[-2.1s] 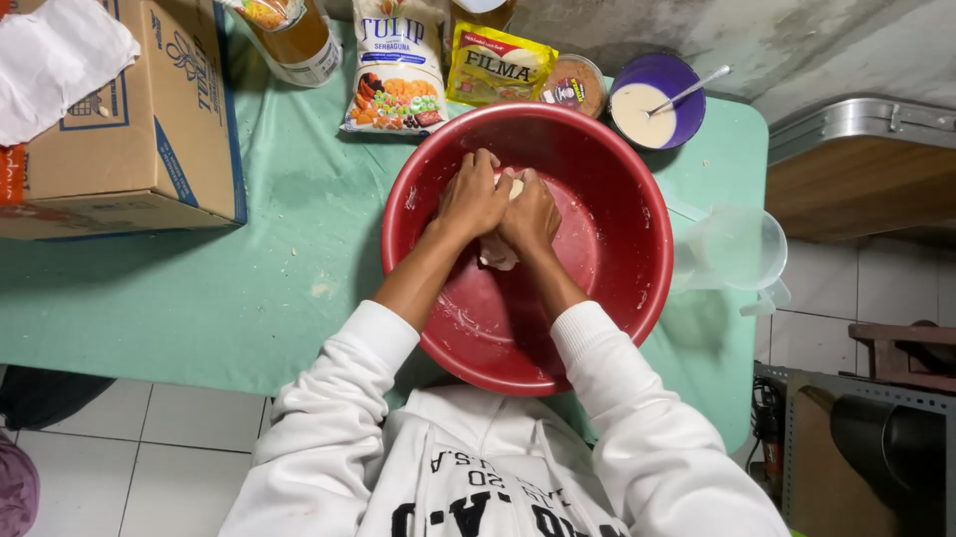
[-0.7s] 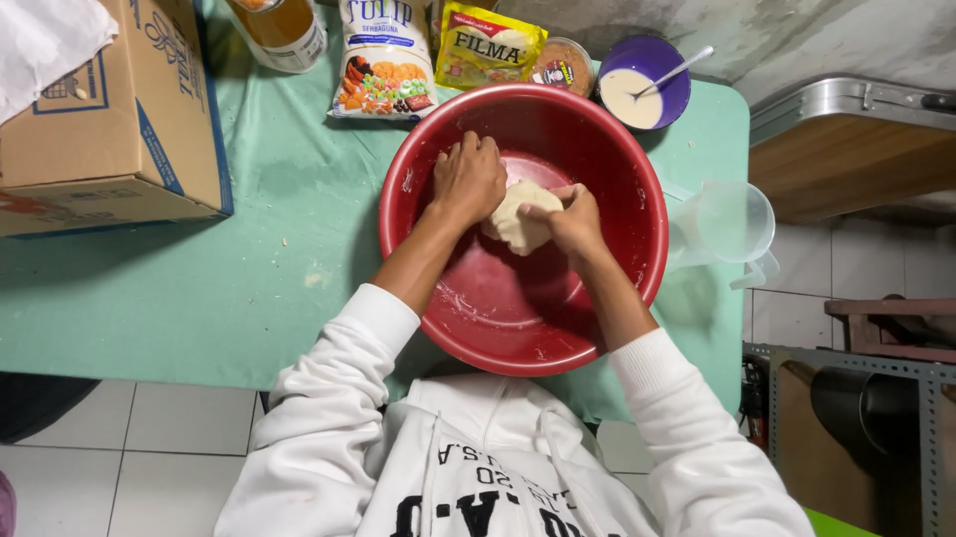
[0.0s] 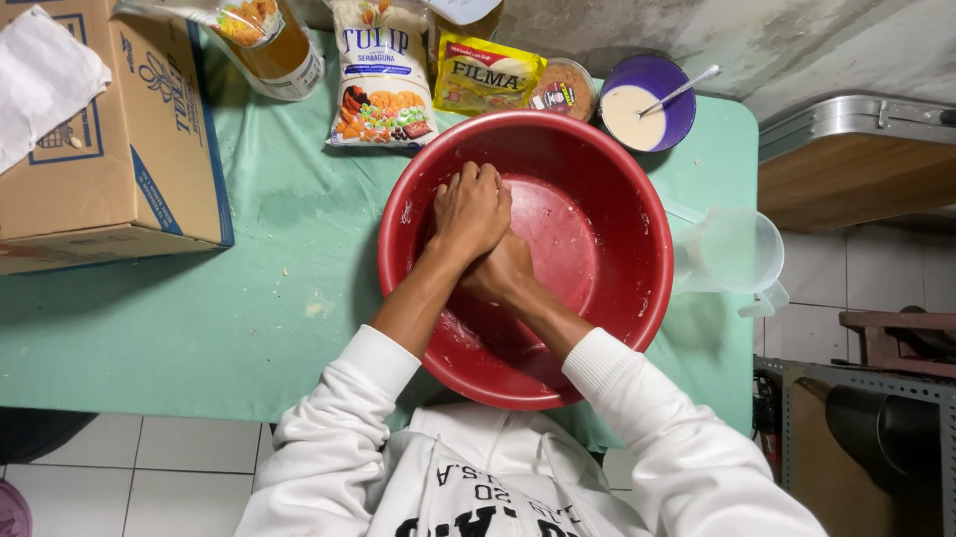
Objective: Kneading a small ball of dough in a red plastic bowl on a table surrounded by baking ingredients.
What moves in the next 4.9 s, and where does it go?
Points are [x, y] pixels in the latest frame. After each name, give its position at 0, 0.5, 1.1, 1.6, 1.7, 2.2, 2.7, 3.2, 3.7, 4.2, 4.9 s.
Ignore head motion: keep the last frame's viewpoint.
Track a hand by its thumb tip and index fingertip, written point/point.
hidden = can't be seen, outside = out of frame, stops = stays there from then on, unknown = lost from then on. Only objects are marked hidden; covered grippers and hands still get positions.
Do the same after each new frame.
small ball of pale dough: [481, 268] [515, 255] [498, 266] [514, 265] [519, 290] [510, 296] [530, 237] [514, 286] [509, 253] [523, 281] [505, 253]
left hand: [503, 193]/[495, 189] [510, 179]/[496, 192] [526, 183]/[508, 192] [513, 180]/[498, 192] [509, 179]/[495, 191] [531, 178]/[513, 190] [519, 178]/[499, 192] [528, 181]/[510, 190] [521, 179]/[505, 188] [530, 177]/[525, 181] [542, 189]/[528, 178]
right hand: [458, 267]/[466, 246] [501, 262]/[519, 224] [466, 272]/[472, 242] [500, 238]/[514, 234] [525, 295]/[526, 261] [504, 315]/[504, 272] [516, 212]/[544, 206] [492, 293]/[497, 279] [491, 208]/[507, 210] [519, 316]/[524, 237] [487, 224]/[504, 222]

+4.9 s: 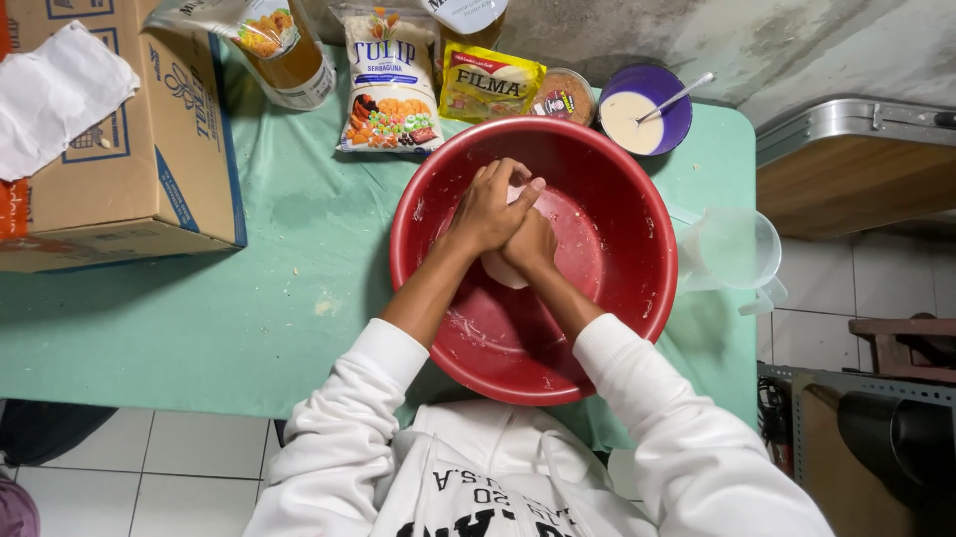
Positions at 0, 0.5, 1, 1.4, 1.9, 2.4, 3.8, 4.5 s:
small ball of pale dough: [506, 251] [524, 261] [526, 267] [546, 242] [498, 294] [507, 276] [545, 236] [478, 335]
left hand: [540, 183]/[527, 174] [553, 317]/[586, 231] [579, 255]/[577, 269] [584, 211]/[578, 197] [533, 298]/[526, 274] [545, 256]/[533, 256] [593, 205]/[579, 203] [473, 350]/[476, 307]
right hand: [489, 222]/[505, 221] [610, 197]/[593, 212] [600, 206]/[602, 221] [619, 206]/[616, 213] [604, 202]/[599, 212] [604, 202]/[600, 213] [604, 209]/[598, 217] [506, 378]/[489, 306]

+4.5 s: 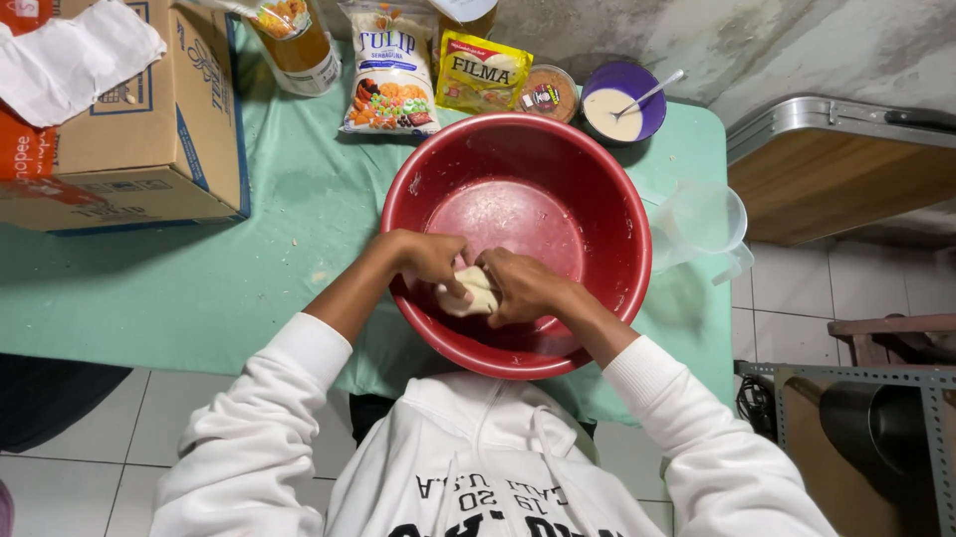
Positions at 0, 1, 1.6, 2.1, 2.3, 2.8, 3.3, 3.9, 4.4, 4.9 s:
small ball of pale dough: [469, 292] [507, 228] [509, 216] [514, 213] [516, 206] [510, 207] [510, 207] [508, 195] [511, 209] [509, 186]
left hand: [464, 304]/[467, 270] [502, 257]/[505, 207] [509, 233]/[509, 210] [500, 239]/[513, 192] [501, 220]/[514, 180] [488, 228]/[511, 181] [503, 205]/[503, 188] [493, 196]/[504, 171] [504, 226]/[505, 185] [499, 203]/[513, 162]
right hand: [495, 330]/[480, 266] [518, 239]/[518, 205] [519, 231]/[520, 205] [509, 246]/[524, 204] [522, 228]/[529, 191] [507, 237]/[522, 179] [508, 227]/[518, 190] [515, 229]/[522, 168] [509, 220]/[522, 191] [508, 212]/[526, 164]

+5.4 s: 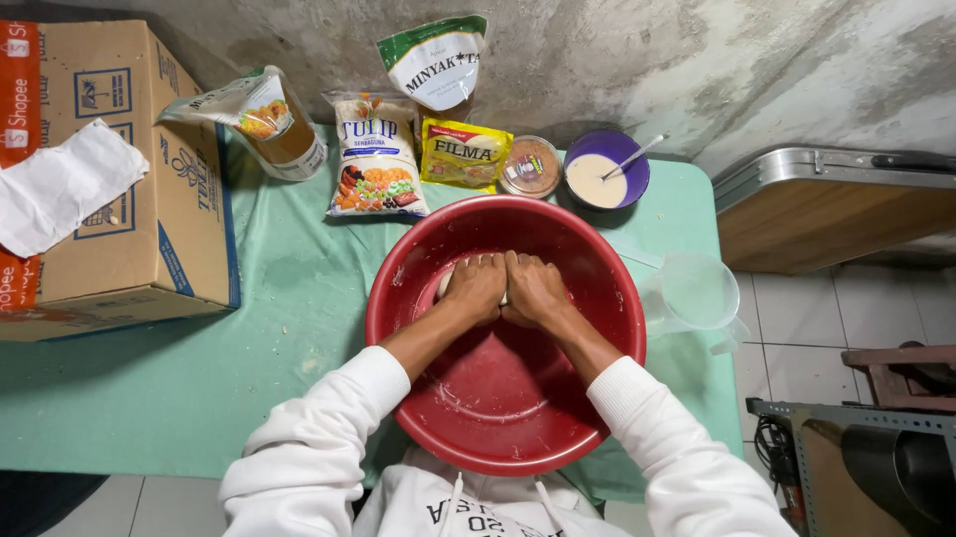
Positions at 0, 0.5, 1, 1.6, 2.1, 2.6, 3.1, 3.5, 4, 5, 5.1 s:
small ball of pale dough: [496, 289] [504, 265] [513, 258] [504, 261] [512, 275] [502, 275] [507, 260] [500, 290] [501, 282] stops
left hand: [495, 305]/[496, 267] [489, 279]/[492, 236] [503, 256]/[483, 230] [487, 295]/[494, 230] [496, 324]/[510, 243] [485, 283]/[497, 255] [490, 271]/[496, 247] [496, 333]/[495, 265] [488, 297]/[495, 268] [492, 284]/[492, 264] [492, 283]/[494, 268]
right hand: [500, 317]/[513, 270] [508, 276]/[517, 257] [496, 267]/[518, 237] [515, 288]/[509, 281] [522, 311]/[544, 249] [517, 296]/[511, 252] [513, 296]/[516, 240] [509, 330]/[506, 254] [497, 297]/[511, 269] stops

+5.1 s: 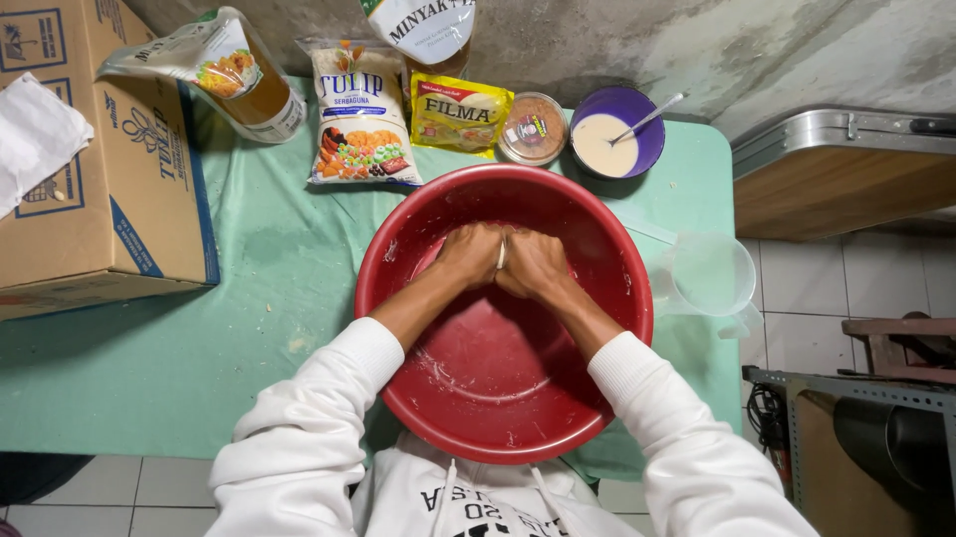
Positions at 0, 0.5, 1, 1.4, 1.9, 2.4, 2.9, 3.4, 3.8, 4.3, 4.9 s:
small ball of pale dough: [500, 255] [505, 260] [504, 261] [506, 242] [493, 262] [506, 243] [501, 266] [503, 262] [498, 259] [520, 252] [499, 250]
left hand: [492, 261]/[494, 245] [490, 265]/[514, 224] [493, 275]/[496, 250] [492, 244]/[498, 232] [462, 275]/[478, 239] [482, 265]/[492, 231] [484, 290]/[497, 231] [486, 272]/[485, 247] [484, 278]/[488, 236] [505, 255]/[479, 231] [526, 281]/[481, 216]
right hand: [494, 274]/[511, 251] [514, 289]/[514, 238] [501, 273]/[514, 257] [509, 251]/[517, 233] [512, 287]/[515, 249] [513, 265]/[527, 244] [506, 296]/[516, 224] [483, 275]/[507, 248] [513, 288]/[505, 232] [523, 261]/[544, 248] [533, 286]/[504, 269]

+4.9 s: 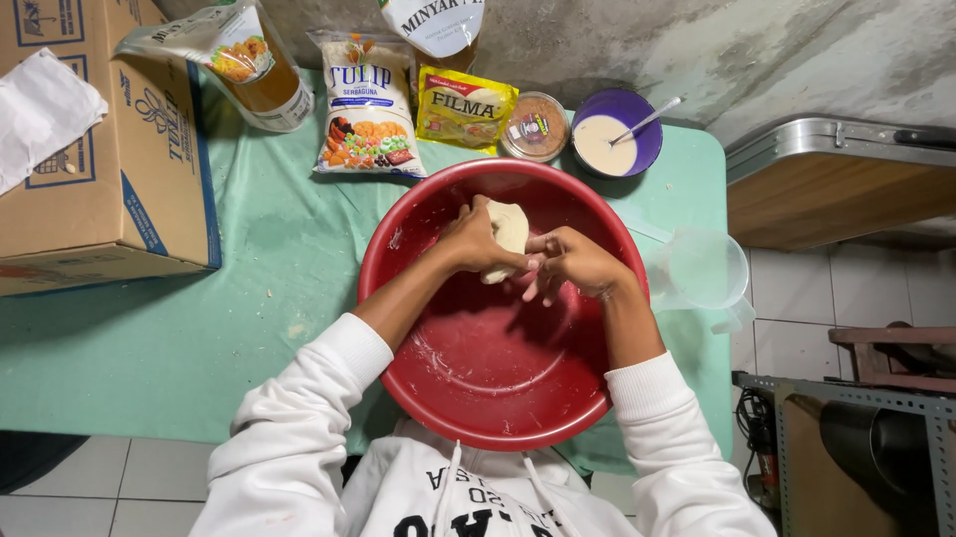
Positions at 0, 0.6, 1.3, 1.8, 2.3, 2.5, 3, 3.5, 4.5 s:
left hand: [531, 268]/[487, 206] [484, 293]/[504, 208] [500, 280]/[502, 220] [488, 282]/[494, 222] [477, 279]/[498, 228] [477, 284]/[503, 232] [488, 289]/[511, 215] [494, 289]/[499, 231] [486, 284]/[501, 215]
right hand: [537, 274]/[509, 258] [501, 290]/[509, 213] [505, 269]/[513, 229] [508, 251]/[522, 225] [513, 239]/[525, 236] [521, 235]/[530, 241] [511, 250]/[525, 235] [509, 304]/[513, 214] [489, 288]/[504, 223]

